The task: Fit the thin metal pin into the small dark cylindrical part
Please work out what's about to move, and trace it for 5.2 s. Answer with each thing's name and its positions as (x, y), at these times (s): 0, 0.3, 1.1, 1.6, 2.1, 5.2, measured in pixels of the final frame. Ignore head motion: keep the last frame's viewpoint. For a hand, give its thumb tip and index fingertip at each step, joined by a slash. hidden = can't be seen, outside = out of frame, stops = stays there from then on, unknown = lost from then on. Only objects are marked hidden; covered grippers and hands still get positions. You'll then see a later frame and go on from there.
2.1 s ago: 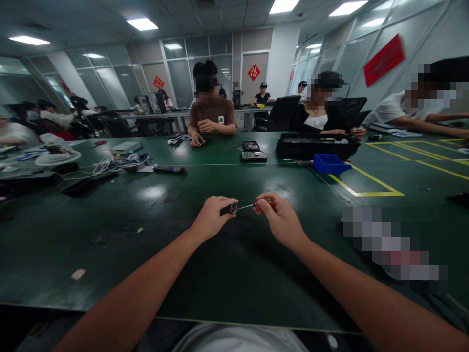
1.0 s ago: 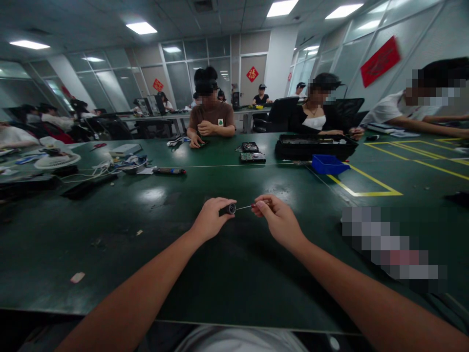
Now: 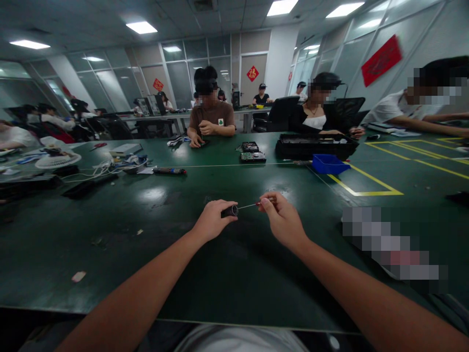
small dark cylindrical housing: (230, 211) (229, 209) (223, 203) (229, 206) (224, 203) hidden
left hand: (236, 218)/(238, 204) (235, 216)/(237, 203) (231, 207)/(229, 195) (237, 208)/(236, 206) (231, 207)/(229, 205) unknown

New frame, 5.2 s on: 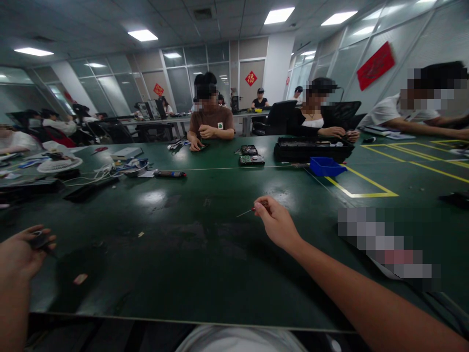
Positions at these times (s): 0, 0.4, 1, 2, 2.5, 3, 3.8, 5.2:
small dark cylindrical housing: hidden hidden (190, 198) (229, 212) stops
right hand: (256, 203)/(253, 207) (255, 204)/(253, 207) (250, 212)/(246, 211) (259, 199)/(258, 202) (259, 199)/(258, 200) (257, 199)/(264, 216) (257, 201)/(251, 204) (259, 200)/(256, 203)

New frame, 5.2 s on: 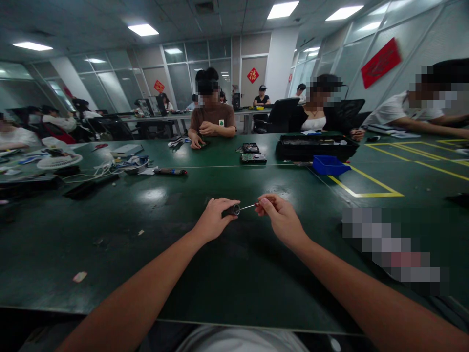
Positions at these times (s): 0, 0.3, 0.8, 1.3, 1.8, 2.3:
small dark cylindrical housing: (232, 210) (231, 211) (231, 213) (231, 211) (230, 208) (238, 222)
small round insert cap: (237, 209) (236, 209) (237, 212) (244, 221) stops
left hand: (235, 215)/(240, 203) (236, 217)/(239, 204) (236, 218)/(240, 206) (235, 217)/(239, 204) (233, 215)/(236, 200) (243, 227)/(246, 216)
right hand: (261, 198)/(258, 201) (268, 195)/(263, 199) (266, 196)/(263, 201) (269, 195)/(266, 200) stops

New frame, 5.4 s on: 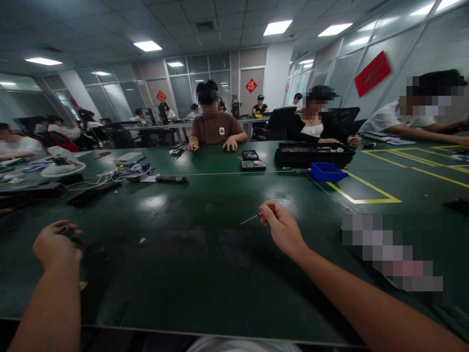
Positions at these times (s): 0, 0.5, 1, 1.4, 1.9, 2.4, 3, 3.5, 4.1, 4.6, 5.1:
small dark cylindrical housing: hidden hidden hidden (161, 203) (234, 219) stops
thin metal pin tool with red handle: (255, 217) (254, 218) (254, 218) (255, 219) (257, 229) (256, 212) (253, 215) (255, 218) (257, 213) stops

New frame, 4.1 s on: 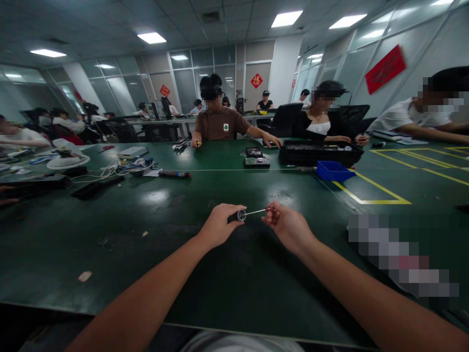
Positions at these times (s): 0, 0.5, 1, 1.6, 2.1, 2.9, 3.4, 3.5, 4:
right hand: (271, 199)/(268, 205) (265, 204)/(262, 207) (267, 203)/(264, 206) (267, 200)/(265, 205) (262, 208)/(260, 212) (265, 205)/(259, 210) (263, 207)/(258, 209) (263, 208)/(259, 208) (263, 204)/(263, 207)

